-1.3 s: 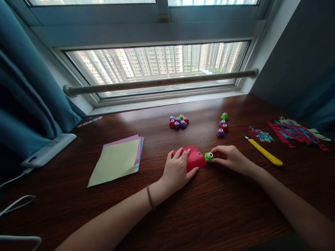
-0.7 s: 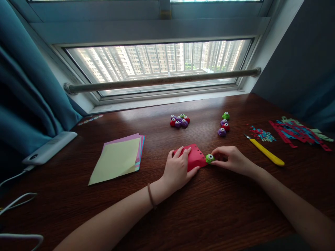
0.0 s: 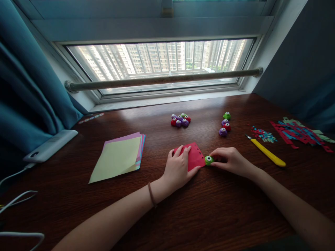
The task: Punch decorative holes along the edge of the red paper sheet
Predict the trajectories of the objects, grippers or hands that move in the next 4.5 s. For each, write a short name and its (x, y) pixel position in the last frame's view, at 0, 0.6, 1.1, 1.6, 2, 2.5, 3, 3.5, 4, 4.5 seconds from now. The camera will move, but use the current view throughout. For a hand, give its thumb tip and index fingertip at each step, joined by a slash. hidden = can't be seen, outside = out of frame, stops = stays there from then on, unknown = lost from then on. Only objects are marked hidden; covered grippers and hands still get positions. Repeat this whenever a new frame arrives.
left hand: (199, 167)/(192, 148) (199, 167)/(193, 147) (199, 166)/(193, 145) (200, 168)/(196, 149) (197, 164)/(196, 149) (195, 164)/(196, 149) (195, 163)/(196, 148) (203, 176)/(209, 159) (203, 173)/(207, 161) (203, 172)/(207, 166)
right hand: (213, 165)/(210, 160) (211, 165)/(204, 159) (211, 165)/(205, 153) (211, 165)/(205, 155) (210, 165)/(205, 156) (211, 167)/(205, 156) (211, 167)/(205, 156) (214, 152)/(208, 147) (203, 141)/(199, 134) (203, 142)/(198, 137)

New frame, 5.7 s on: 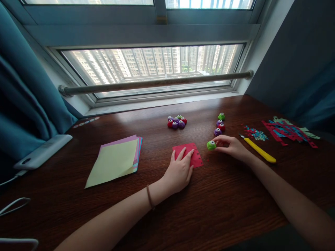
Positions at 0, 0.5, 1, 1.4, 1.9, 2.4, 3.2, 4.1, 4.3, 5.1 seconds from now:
red paper sheet: (189, 155) (189, 156) (188, 155) (188, 155) (194, 161) (196, 162) (196, 163) (195, 165) (194, 166) (193, 163)
green mini hole punch: (211, 145) (217, 133) stops
purple mini hole punch: (182, 125) (182, 125) (182, 125) (182, 125) (182, 125) (182, 125) (182, 125) (185, 127) (196, 134) (207, 144)
left hand: (192, 166)/(195, 152) (190, 167)/(194, 152) (191, 167)/(194, 152) (190, 167)/(193, 152) (193, 165)/(193, 156) (193, 166)/(194, 158) (194, 175)/(194, 178) (187, 162)/(178, 156) (186, 162)/(179, 158) (186, 159)/(182, 156)
right hand: (214, 150)/(211, 144) (218, 135)/(222, 132) (208, 162)/(207, 160) (210, 155)/(212, 156) (264, 123)/(263, 121) (272, 121)/(272, 118) (230, 131)/(229, 130) (187, 129)/(186, 126) (198, 137)/(198, 133) (210, 148)/(209, 143)

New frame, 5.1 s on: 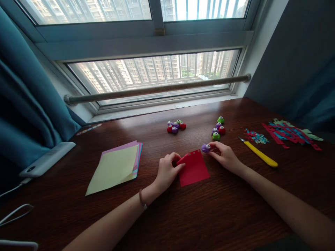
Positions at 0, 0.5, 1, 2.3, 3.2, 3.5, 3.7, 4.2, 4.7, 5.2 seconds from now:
red paper sheet: (193, 168) (192, 166) (191, 165) (191, 166) (191, 166) (192, 168) (194, 172) (196, 172) stops
purple mini hole punch: (206, 149) (205, 151) (205, 151) (204, 152) (203, 153) (202, 154) (202, 157) stops
left hand: (185, 164)/(182, 162) (185, 161)/(181, 159) (184, 161)/(180, 158) (185, 161)/(180, 158) (184, 161)/(180, 158) (185, 163)/(181, 159) (186, 167)/(182, 157) (189, 168)/(190, 165) (189, 170)/(190, 166) (190, 171)/(198, 167)
right hand: (209, 153)/(208, 147) (207, 157)/(207, 150) (207, 157)/(207, 151) (208, 158)/(206, 151) (208, 156)/(204, 151) (207, 158)/(202, 152) (207, 160)/(202, 154) stops

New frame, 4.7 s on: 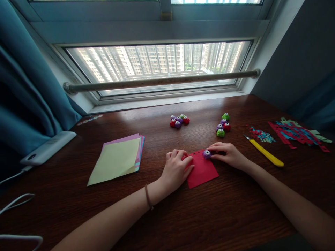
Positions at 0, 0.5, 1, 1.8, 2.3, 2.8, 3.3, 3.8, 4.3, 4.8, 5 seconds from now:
purple mini hole punch: (207, 154) (207, 154) (207, 154) (207, 155) (208, 155) (209, 156) (208, 156) (210, 151) (218, 140) stops
left hand: (193, 165)/(193, 161) (194, 167)/(202, 163) (197, 173)/(206, 166) (198, 173)/(207, 166) (206, 171)/(207, 148) (211, 177)/(209, 151) (211, 176)/(209, 153) (205, 173)/(206, 147) (206, 175)/(206, 150) (203, 169)/(205, 152) (203, 170)/(204, 150)
right hand: (212, 157)/(206, 151) (211, 157)/(207, 151) (211, 157)/(207, 151) (211, 157)/(206, 151) (213, 150)/(208, 143) (205, 134)/(199, 133) (203, 136)/(199, 135) (212, 155)/(209, 148) (219, 144)/(218, 138) (214, 146)/(217, 144) (206, 161)/(207, 156)

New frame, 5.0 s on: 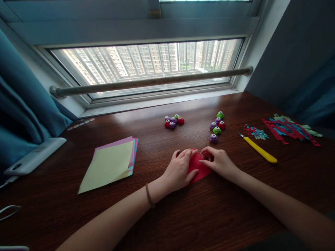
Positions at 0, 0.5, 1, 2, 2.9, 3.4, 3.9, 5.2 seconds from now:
red paper sheet: (197, 167) (194, 170) (193, 170) (187, 173) (190, 173) stops
left hand: (198, 171)/(198, 151) (192, 162)/(188, 146) (187, 157)/(186, 154) (184, 158)/(186, 154) (186, 159)/(186, 150) (185, 158)/(186, 150) (185, 158)/(187, 151) (186, 157)/(191, 154)
right hand: (200, 161)/(201, 156) (202, 161)/(201, 158) (215, 140)/(213, 135) (213, 139)/(212, 132) (204, 152)/(205, 153) (204, 155)/(204, 154) (209, 145)/(210, 146) (210, 128)/(209, 128)

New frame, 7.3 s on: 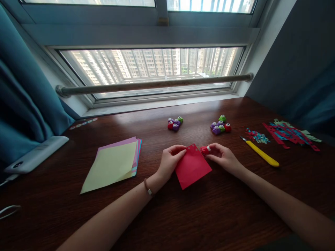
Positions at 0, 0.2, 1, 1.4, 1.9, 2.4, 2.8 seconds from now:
red paper sheet: (192, 167) (192, 168) (193, 169) (193, 170) (193, 172) (195, 173) (197, 173)
red mini hole punch: (205, 150) (204, 152) (204, 153) (203, 158) (202, 160) stops
left hand: (188, 151)/(188, 149) (189, 151)/(188, 150) (189, 152)/(189, 151) (189, 153)/(189, 151) (189, 155)/(192, 153) (189, 156)/(189, 148) (200, 171)/(194, 158)
right hand: (207, 157)/(206, 150) (207, 159)/(207, 151) (207, 160)/(206, 152) (207, 162)/(203, 155) (206, 164)/(201, 158) (206, 166)/(201, 155) (206, 164)/(201, 158)

